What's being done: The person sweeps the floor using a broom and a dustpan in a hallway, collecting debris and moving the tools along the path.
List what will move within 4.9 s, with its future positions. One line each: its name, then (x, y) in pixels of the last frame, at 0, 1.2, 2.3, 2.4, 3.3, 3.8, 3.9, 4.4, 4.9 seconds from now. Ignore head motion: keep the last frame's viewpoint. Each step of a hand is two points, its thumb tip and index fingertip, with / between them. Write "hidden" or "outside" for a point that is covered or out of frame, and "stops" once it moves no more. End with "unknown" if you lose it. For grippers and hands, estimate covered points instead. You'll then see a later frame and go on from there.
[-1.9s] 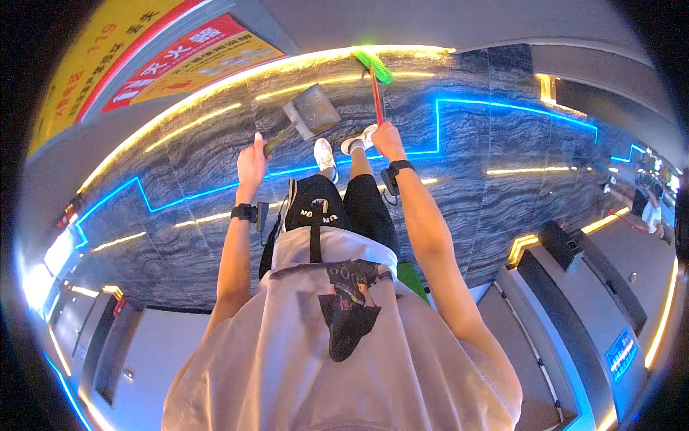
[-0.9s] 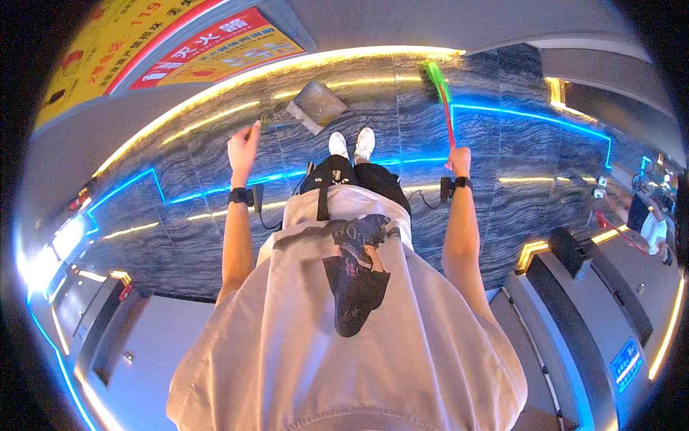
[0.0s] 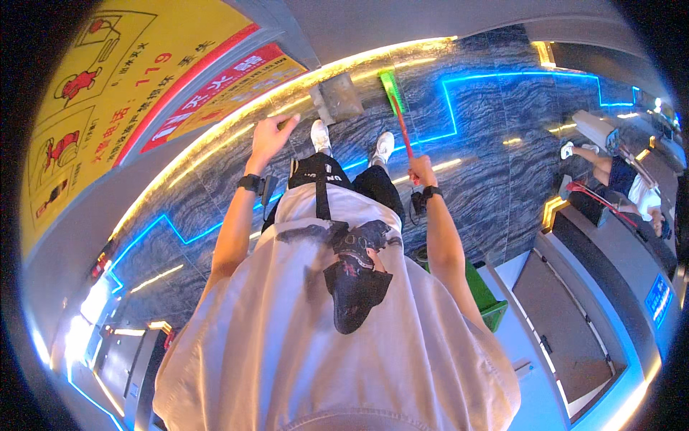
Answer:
green broom with red handle: (396, 105) (362, 89) (374, 85) (369, 87) (313, 124) (310, 126) (315, 124) (404, 97) (487, 95)
gray long-handled dustpan: (334, 100) (285, 108) (270, 137) (268, 139) (231, 176) (230, 170) (234, 166) (294, 127) (385, 88)
left hand: (297, 119)/(288, 127) (260, 131)/(256, 138) (225, 177)/(224, 186) (224, 178)/(223, 186) (207, 200)/(208, 209) (212, 200)/(213, 204) (215, 193)/(215, 197) (257, 147)/(249, 152) (325, 107)/(307, 110)
right hand: (409, 157)/(410, 169) (386, 147)/(389, 150) (372, 138)/(376, 137) (369, 140)/(373, 139) (354, 161)/(366, 161) (362, 163)/(366, 165) (367, 168)/(372, 170) (427, 167)/(432, 174) (475, 134)/(476, 143)

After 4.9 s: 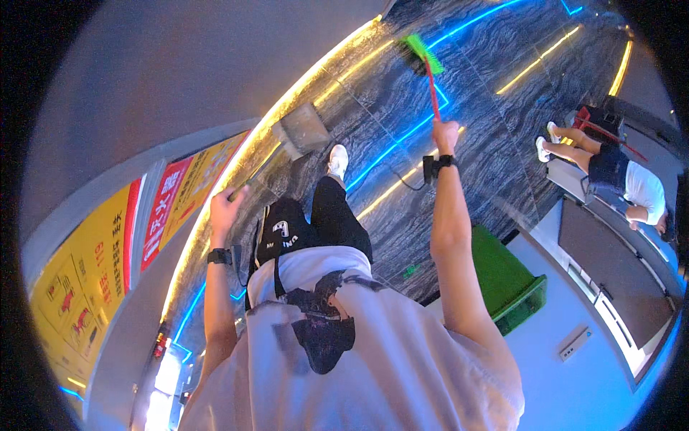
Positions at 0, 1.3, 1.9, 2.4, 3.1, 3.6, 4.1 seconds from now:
green broom with red handle: (428, 68) (377, 129) (487, 92) (469, 106) (458, 136) (419, 141) (367, 171)
gray long-handled dustpan: (299, 133) (312, 127) (381, 89) (419, 86) (398, 112) (329, 134) (285, 158)
left hand: (247, 189)/(238, 195) (275, 144)/(264, 144) (331, 104)/(314, 109) (363, 91)/(340, 97) (341, 107)/(322, 109) (273, 150)/(262, 148) (250, 176)/(244, 172)
right hand: (435, 119)/(442, 128) (388, 204)/(384, 215) (470, 141)/(464, 147) (446, 168)/(446, 174) (447, 195)/(444, 208) (414, 197)/(408, 202) (386, 235)/(381, 242)

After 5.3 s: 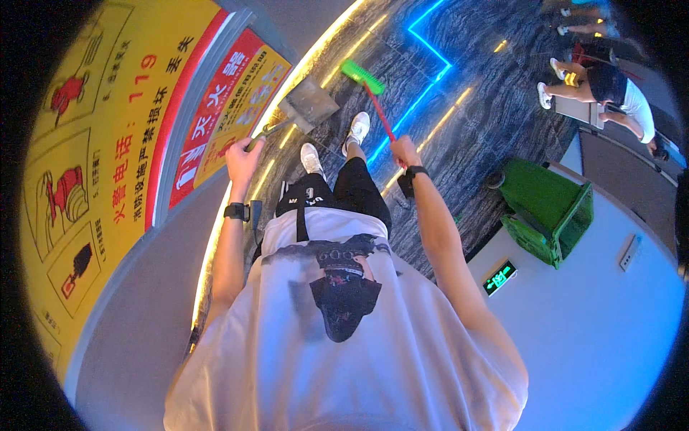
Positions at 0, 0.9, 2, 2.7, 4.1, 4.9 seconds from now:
green broom with red handle: (369, 91) (359, 49) (362, 46) (312, 83) (323, 160) (326, 142)
gray long-handled dustpan: (307, 106) (271, 138) (271, 138) (251, 185) (259, 196) (265, 193)
left hand: (263, 138)/(253, 143) (247, 185)/(242, 193) (249, 189)/(249, 200) (244, 231)/(248, 239) (255, 215)/(249, 213) (257, 217)/(252, 216)
right hand: (394, 147)/(394, 155) (379, 88)/(383, 91) (407, 88)/(409, 94) (355, 120)/(360, 127) (367, 201)/(372, 209) (378, 181)/(384, 188)

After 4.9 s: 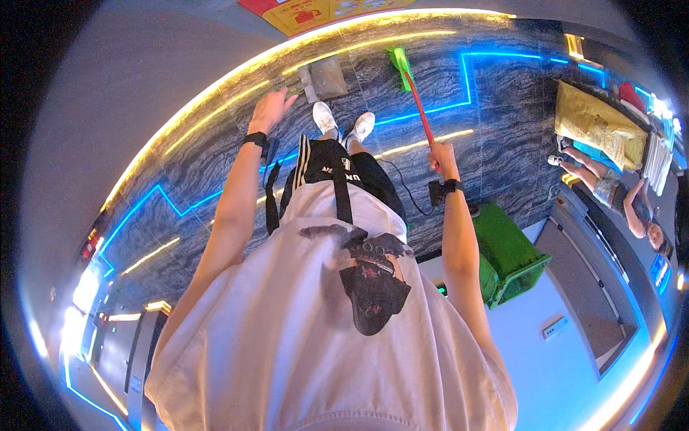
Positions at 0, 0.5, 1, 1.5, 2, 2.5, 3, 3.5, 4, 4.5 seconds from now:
green broom with red handle: (408, 81) (352, 82) (375, 88) (367, 82) (353, 89) (378, 131) (403, 182) (405, 241) (407, 281) (406, 303)
gray long-handled dustpan: (322, 80) (313, 85) (312, 86) (308, 86) (307, 92) (303, 140) (313, 220) (335, 250) (385, 269) (417, 287)
left hand: (295, 97)/(285, 94) (289, 99)/(277, 99) (288, 103)/(279, 99) (284, 107)/(274, 103) (283, 104)/(270, 110) (268, 170)/(254, 169) (267, 255)/(253, 250) (303, 263)/(286, 253) (361, 276)/(344, 261) (411, 292)/(401, 276)
right hand: (429, 142)/(429, 152) (408, 147)/(404, 154) (409, 147)/(411, 156) (415, 144)/(411, 153) (405, 149)/(404, 158) (412, 187)/(417, 196) (415, 224)/(416, 234) (403, 281)/(400, 288) (388, 306)/(382, 313) (382, 322)/(377, 323)

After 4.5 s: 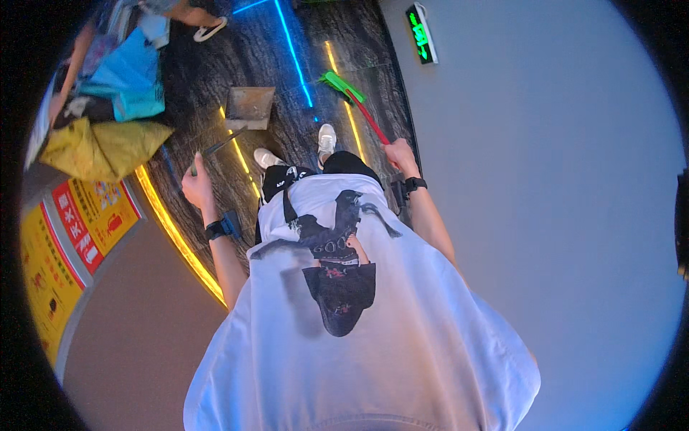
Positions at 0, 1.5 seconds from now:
green broom with red handle: (352, 97) outside
gray long-handled dustpan: (249, 110) outside
left hand: (200, 153)/(191, 167) (222, 6)/(214, 26)
right hand: (386, 149)/(391, 156) outside

